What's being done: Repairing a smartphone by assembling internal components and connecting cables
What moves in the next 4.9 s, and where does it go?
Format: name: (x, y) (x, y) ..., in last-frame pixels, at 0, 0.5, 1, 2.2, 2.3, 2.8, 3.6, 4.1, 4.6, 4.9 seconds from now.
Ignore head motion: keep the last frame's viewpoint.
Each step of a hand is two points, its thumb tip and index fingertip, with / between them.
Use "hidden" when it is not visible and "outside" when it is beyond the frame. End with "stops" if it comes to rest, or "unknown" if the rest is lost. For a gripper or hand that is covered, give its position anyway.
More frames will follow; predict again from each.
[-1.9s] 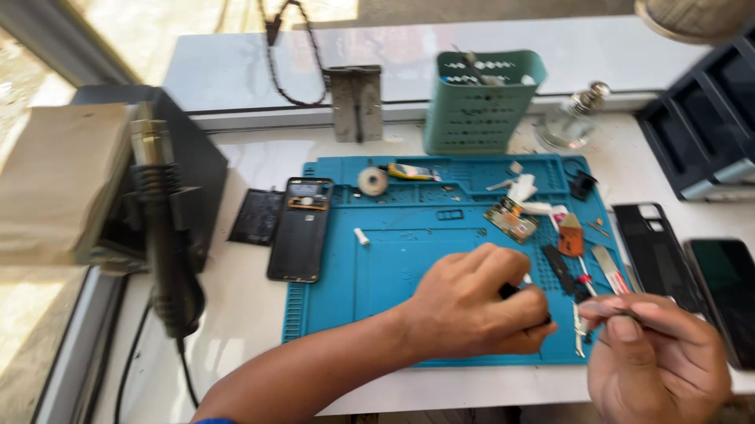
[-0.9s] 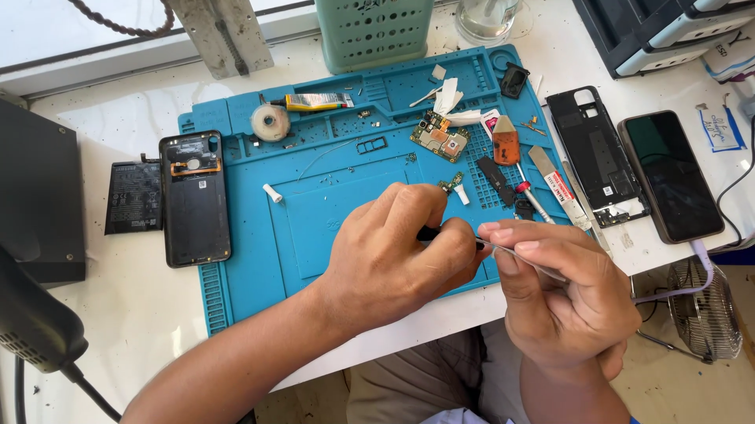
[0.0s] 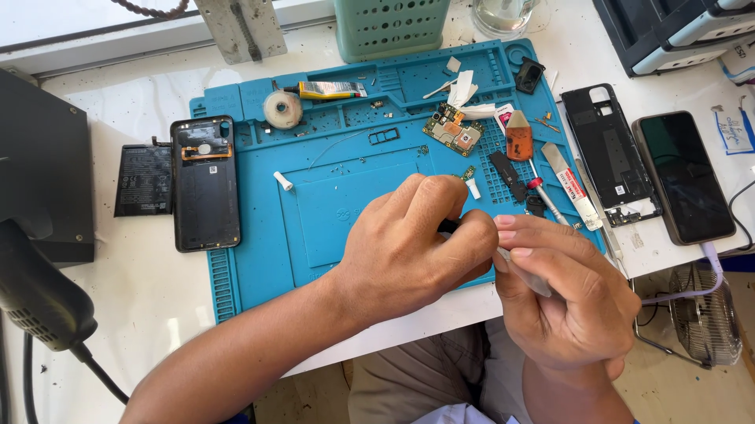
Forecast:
black phone screen and frame assembly: (448, 226) (456, 240) (462, 244) (458, 246) (458, 246) (456, 239) (456, 225) stops
thin metal pry blade: (526, 273) hidden hidden hidden hidden hidden (501, 222) stops
left hand: (479, 216)/(462, 232) (477, 224)/(471, 251) (466, 216)/(478, 251) (464, 237)/(468, 259) (468, 236)/(469, 260) (465, 228)/(465, 252) (489, 227)/(457, 214) (482, 218)/(454, 212) (464, 216)/(450, 212) (462, 216)/(450, 213)
right hand: (499, 255)/(523, 258) (514, 241)/(515, 235) (531, 229)/(553, 268) (535, 256)/(562, 279) (534, 262)/(557, 280) (526, 260)/(552, 275) (504, 236)/(534, 252) (502, 237)/(527, 249) (498, 240)/(523, 252) (495, 241)/(527, 257)

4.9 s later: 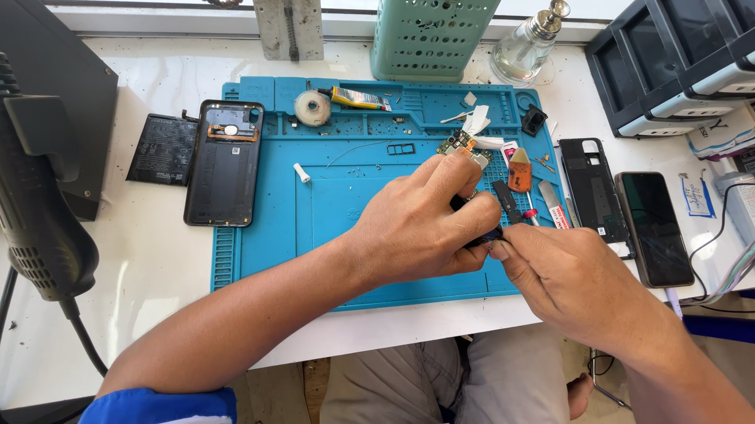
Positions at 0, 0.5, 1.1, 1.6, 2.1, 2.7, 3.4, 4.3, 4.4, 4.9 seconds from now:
black phone screen and frame assembly: (472, 228) (474, 224) (469, 210) (473, 225) (462, 225) (464, 222) (469, 224) stops
thin metal pry blade: (504, 238) (504, 238) (500, 238) (489, 236) (485, 240) (482, 241) (479, 242) (472, 242) stops
left hand: (479, 222)/(471, 216) (488, 226)/(479, 211) (466, 207)/(477, 213) (434, 205)/(464, 213) (436, 234)/(466, 197) (449, 246)/(465, 194) (455, 247)/(469, 195) (440, 220)/(471, 199) (445, 220)/(468, 200) (434, 215)/(468, 201)
right hand: (501, 251)/(527, 270) (504, 251)/(527, 270) (500, 247)/(502, 261) (490, 239)/(484, 254) (483, 237)/(475, 251) (483, 241)/(470, 252) (482, 244)/(474, 260) (469, 246)/(477, 264) (467, 244)/(478, 266) (462, 245)/(472, 267)

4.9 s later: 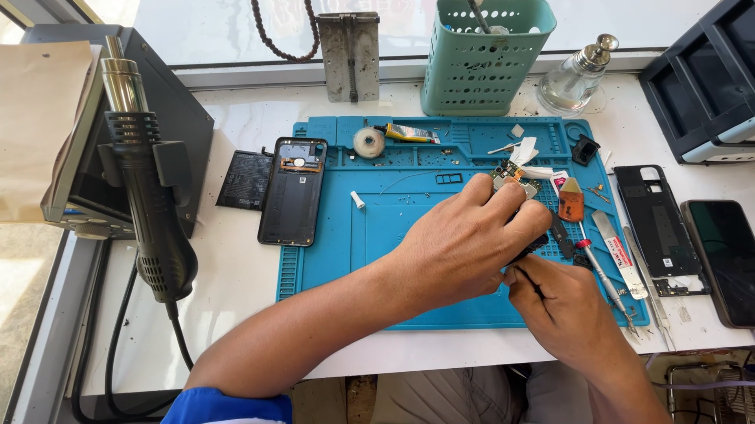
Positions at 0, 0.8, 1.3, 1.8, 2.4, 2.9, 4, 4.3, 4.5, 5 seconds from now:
black phone screen and frame assembly: (525, 251) (515, 258) (515, 255) (513, 257) (504, 258) (499, 262) stops
thin metal pry blade: (523, 272) (517, 278) (512, 276) (509, 279) (502, 282) (492, 290) (488, 294) (487, 294) stops
left hand: (486, 242)/(519, 230) (488, 228)/(520, 228) (489, 237)/(520, 227) (485, 267)/(515, 227) (476, 287)/(511, 222) (457, 265)/(518, 222) (460, 268)/(520, 218) (463, 270)/(518, 217) (463, 263)/(517, 218) (465, 263)/(517, 216)
right hand: (513, 273)/(524, 295) (511, 279)/(516, 300) (506, 280)/(515, 302) (504, 280)/(517, 301) (506, 286)/(504, 298) (493, 291)/(496, 305) (490, 294)/(488, 306) (486, 294)/(481, 301) (484, 294)/(476, 296) (479, 294)/(472, 294)

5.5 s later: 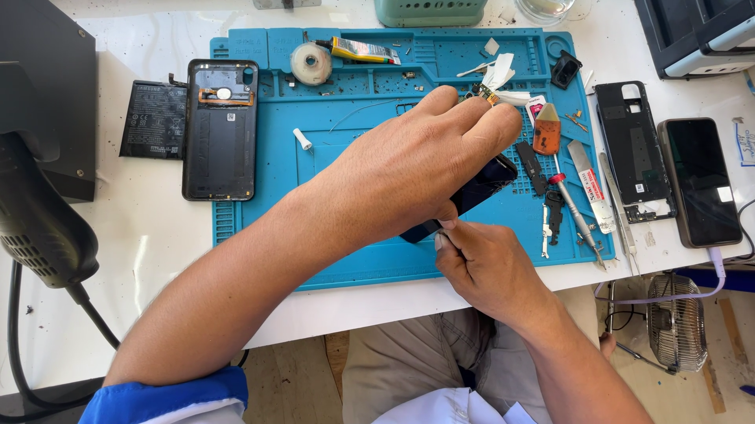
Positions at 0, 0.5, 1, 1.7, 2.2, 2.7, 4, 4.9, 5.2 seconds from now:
black phone screen and frame assembly: (466, 196) (464, 195) (454, 190) (458, 188) (463, 191) (464, 193) (509, 221) (497, 210) (480, 162)
thin metal pry blade: (447, 237) (442, 239) (436, 238) (432, 228) (444, 232) (482, 220) (565, 202) (569, 213) (535, 140)
left hand: (431, 215)/(494, 140) (434, 220)/(495, 137) (433, 219)/(484, 134) (441, 226)/(487, 138) (446, 228)/(498, 134) (449, 235)/(508, 127) (516, 279)/(526, 200) (471, 242)/(551, 164) (449, 174)/(527, 95)
right hand: (447, 240)/(437, 236) (443, 242)/(453, 255) (442, 243)/(457, 263) (440, 240)/(455, 263) (445, 242)/(454, 259) (477, 228)/(471, 231) (560, 217)/(553, 226) (575, 222)/(552, 209) (541, 143)/(530, 146)

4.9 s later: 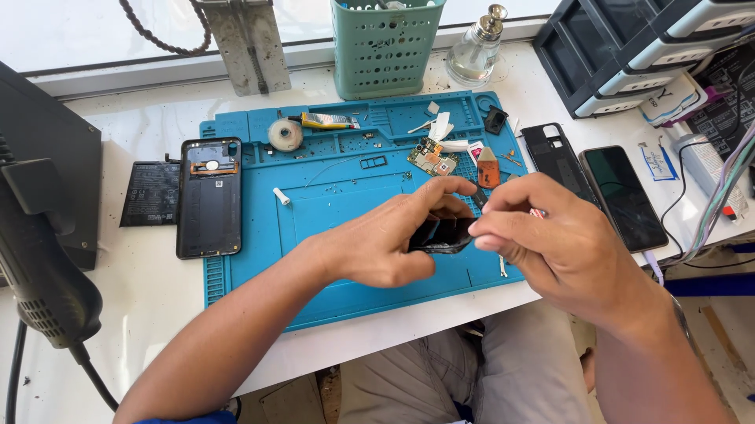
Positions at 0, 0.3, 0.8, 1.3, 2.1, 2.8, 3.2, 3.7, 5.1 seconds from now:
black phone screen and frame assembly: (439, 236) (416, 199) (423, 191) (431, 206) (447, 219) (442, 215) (438, 214) (445, 217) (447, 218)
thin metal pry blade: (486, 230) (451, 179) (453, 163) (467, 178) (485, 205) (484, 210) (477, 212) (483, 217) (482, 233)
left hand: (422, 263)/(473, 196) (395, 210)/(442, 147) (459, 219)/(419, 142) (458, 223)/(451, 166) (473, 238)/(464, 197) (456, 227)/(465, 193) (481, 239)/(459, 193) (477, 230)/(467, 197) (476, 235)/(469, 196)
right hand: (490, 236)/(474, 228) (454, 180)/(450, 183) (454, 164)/(456, 185) (467, 183)/(476, 207) (478, 211)/(515, 231) (480, 214)/(516, 239) (473, 218)/(509, 236) (480, 225)/(515, 241) (485, 240)/(510, 258)

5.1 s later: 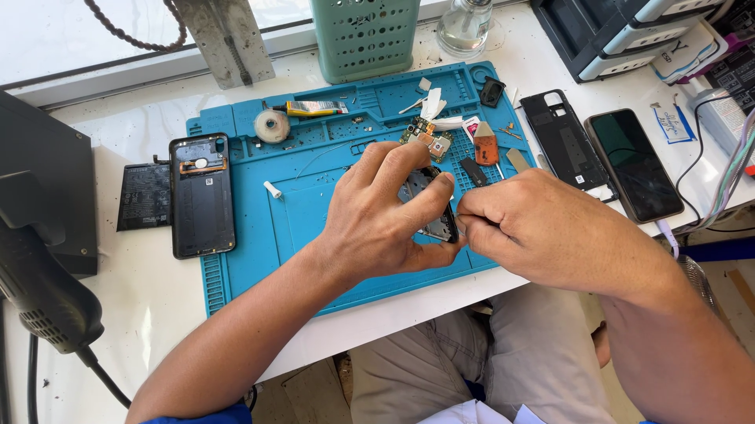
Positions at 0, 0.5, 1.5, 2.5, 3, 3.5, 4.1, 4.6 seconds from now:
black phone screen and frame assembly: (427, 206) (427, 207) (426, 206) (421, 202) (419, 197) (425, 211) (425, 207) (409, 186)
thin metal pry blade: (468, 218) (468, 221) (468, 225) (474, 205) (465, 198) (475, 221) (470, 220) (449, 210)
left hand: (460, 221)/(447, 181) (462, 224)/(448, 183) (465, 224)/(446, 179) (478, 225)/(429, 152) (468, 220)/(416, 155) (474, 241)/(422, 171) (472, 240)/(417, 166) (451, 235)/(414, 137)
right hand: (471, 225)/(499, 243) (473, 229)/(500, 250) (470, 233)/(499, 253) (483, 214)/(513, 235) (472, 207)/(512, 228) (483, 224)/(523, 246) (477, 229)/(502, 250) (466, 214)/(468, 233)

